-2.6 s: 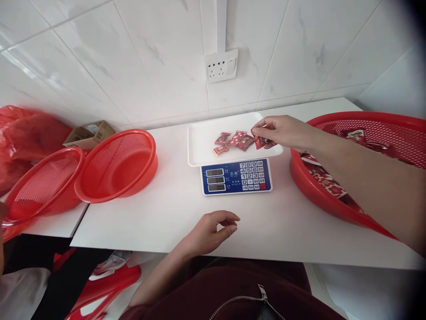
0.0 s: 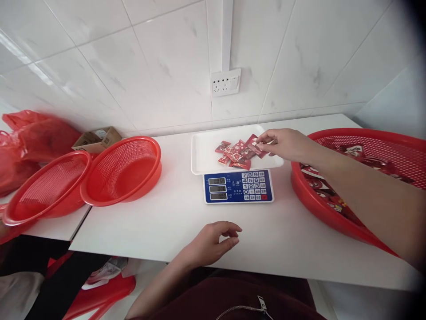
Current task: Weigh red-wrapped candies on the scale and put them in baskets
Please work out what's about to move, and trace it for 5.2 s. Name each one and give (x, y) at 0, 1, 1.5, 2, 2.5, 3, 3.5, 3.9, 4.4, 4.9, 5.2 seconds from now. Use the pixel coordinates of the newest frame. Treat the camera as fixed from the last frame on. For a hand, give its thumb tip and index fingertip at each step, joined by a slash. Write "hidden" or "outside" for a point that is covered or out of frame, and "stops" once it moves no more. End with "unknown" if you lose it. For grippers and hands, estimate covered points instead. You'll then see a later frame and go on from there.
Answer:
handful of red wrapped candies: hidden (240, 150) (240, 150) (241, 145) (199, 134) (172, 152) (143, 171) stops
handful of red and white candies: hidden hidden hidden hidden (222, 154) (222, 154) (212, 159) (220, 141) (176, 158) (135, 173) (135, 173)
left hand: (236, 239)/(243, 234) (254, 240)/(259, 237) (260, 167)/(255, 140) (247, 149)/(245, 144) (201, 136)/(202, 132) (150, 163)/(139, 154) (163, 179)/(155, 165) (169, 188)/(167, 173) (151, 178)/(156, 166) (236, 179)/(236, 169) (276, 201)/(284, 192)
right hand: (259, 147)/(255, 143) (261, 235)/(251, 229) (261, 230)/(253, 229) (263, 231)/(255, 228) (262, 231)/(255, 228) (252, 208)/(245, 206) (206, 162)/(208, 154) (211, 144)/(208, 140) (191, 157)/(187, 138) unknown

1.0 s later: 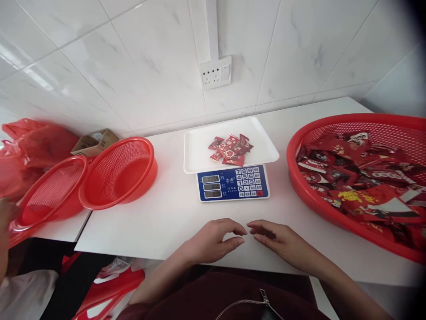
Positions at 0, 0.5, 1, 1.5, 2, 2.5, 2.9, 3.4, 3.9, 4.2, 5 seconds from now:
handful of red wrapped candies: (230, 147) (230, 147) (234, 141) (189, 133) (162, 153) (135, 173) stops
handful of red and white candies: hidden hidden hidden (214, 151) (214, 151) (206, 157) (213, 137) (169, 158) (131, 175) stops
rectangular red candy packet: hidden hidden hidden hidden hidden hidden hidden hidden hidden (341, 134) (211, 145)
left hand: (243, 241)/(250, 237) (252, 164)/(247, 135) (240, 145)/(238, 139) (190, 134)/(192, 130) (143, 165)/(132, 156) (155, 180)/(148, 167) (162, 189)/(159, 174) (144, 180)/(149, 167) (224, 179)/(226, 168) (265, 200)/(274, 191) (267, 234)/(276, 232)
right hand: (254, 234)/(245, 227) (255, 228)/(248, 226) (257, 229)/(249, 226) (256, 229)/(250, 225) (243, 207)/(237, 205) (198, 161)/(200, 152) (201, 142)/(199, 137) (177, 159)/(174, 139) unknown

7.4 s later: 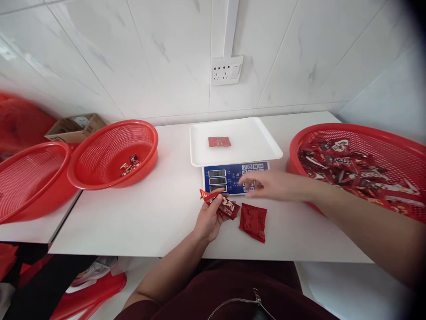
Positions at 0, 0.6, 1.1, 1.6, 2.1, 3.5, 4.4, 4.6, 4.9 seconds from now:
large red candy packet: (253, 221) (252, 185) (227, 146) stops
small orange-red candy: (205, 195) (200, 199) (240, 221) (246, 214) (254, 139) stops
dark red candy packet: (226, 208) (220, 210) (248, 251) (244, 246) (241, 241) (271, 150) stops
small dark red candy: hidden hidden hidden (232, 222) (228, 217) (230, 209) (204, 148) stops
red candy with white logo: hidden hidden hidden hidden hidden (248, 211) (263, 217) (265, 216) (257, 217)
left hand: (222, 195)/(223, 190) (221, 199)/(221, 196) (264, 244)/(264, 245) (250, 230)/(250, 223) (248, 226)/(247, 218) (241, 214)/(225, 187) (221, 206)/(224, 198) (213, 206)/(210, 191) (158, 167)/(145, 156)
right hand: (247, 197)/(240, 188) (256, 190)/(248, 177) (244, 226)/(232, 219) (252, 206)/(246, 203) (241, 184)/(233, 173) (251, 216)/(242, 204) (264, 221)/(259, 216) (258, 225)/(254, 212) (247, 225)/(246, 213)

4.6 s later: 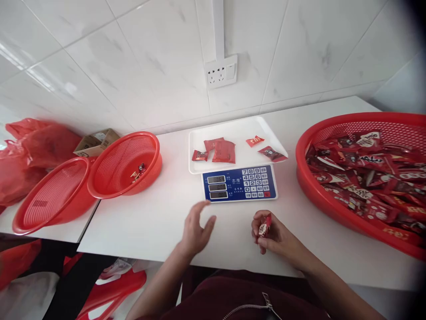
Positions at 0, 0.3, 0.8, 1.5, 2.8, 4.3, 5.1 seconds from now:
round red plastic basket: (125, 165) (125, 165) (125, 165) (125, 165) (125, 165) (129, 185) (133, 198)
wide red plastic basket: (53, 196) (53, 196) (53, 196) (53, 196) hidden (47, 209) (47, 209)
dark red candy packet: (272, 154) (272, 154) (272, 154) (261, 160) (240, 155) stops
red candy with white logo: (265, 227) (258, 227) (258, 227) (261, 230) (257, 228) (257, 231) (256, 232)
left hand: (209, 214)/(204, 199) (159, 177)/(147, 166) (172, 171)/(170, 163) (281, 168)/(277, 154) unknown
right hand: (256, 237)/(254, 221) (246, 235)/(247, 221) (247, 234)/(245, 220) (250, 240)/(247, 223) (247, 237)/(243, 221) (247, 240)/(242, 224) (247, 240)/(242, 225)

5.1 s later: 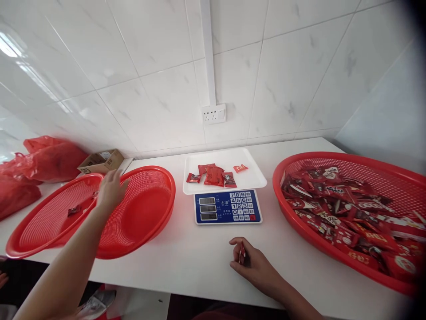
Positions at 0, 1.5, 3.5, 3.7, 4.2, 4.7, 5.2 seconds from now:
rectangular red candy packet: (206, 168) (206, 168) (206, 168) (206, 168) (206, 168) (175, 164) (143, 227)
dark red candy packet: (229, 180) (222, 180) hidden hidden (96, 223) stops
red candy with white logo: (242, 254) (223, 236) (218, 232) (218, 233) (217, 233) (217, 232) (220, 237)
left hand: (131, 179)/(124, 171) (222, 229)/(231, 231) (221, 231)/(230, 230) (221, 231)/(229, 230) (219, 230)/(228, 230) (219, 227)/(228, 230) (222, 230)/(231, 234)
right hand: (233, 262)/(229, 247) (225, 182)/(225, 173) unknown

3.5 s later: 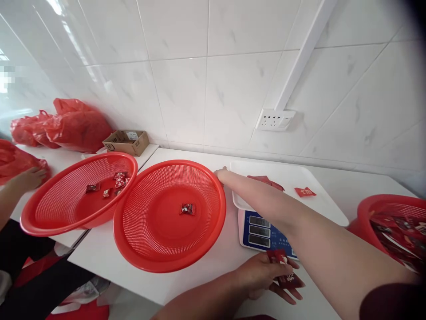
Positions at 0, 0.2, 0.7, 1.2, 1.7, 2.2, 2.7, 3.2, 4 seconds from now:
rectangular red candy packet: (258, 180) (258, 180) (258, 180) (234, 168) (177, 231) stops
large red candy packet: (274, 186) (274, 186) (274, 186) (274, 186) (273, 194) (177, 210) stops
small orange-red candy: (305, 192) (305, 192) (305, 192) (305, 192) (305, 192) (305, 192) (262, 176) (195, 206) (195, 206)
red candy with white logo: (283, 268) (284, 270) (284, 270) (282, 269) (289, 277) (286, 272) (289, 278) (312, 283) (302, 191)
left hand: (297, 272)/(299, 269) (297, 271)/(298, 270) (298, 272)/(298, 270) (298, 268)/(295, 268) (304, 274)/(301, 276) (303, 272)/(298, 271) (309, 299)/(303, 281) (327, 299)/(316, 290) (328, 292)/(312, 280)

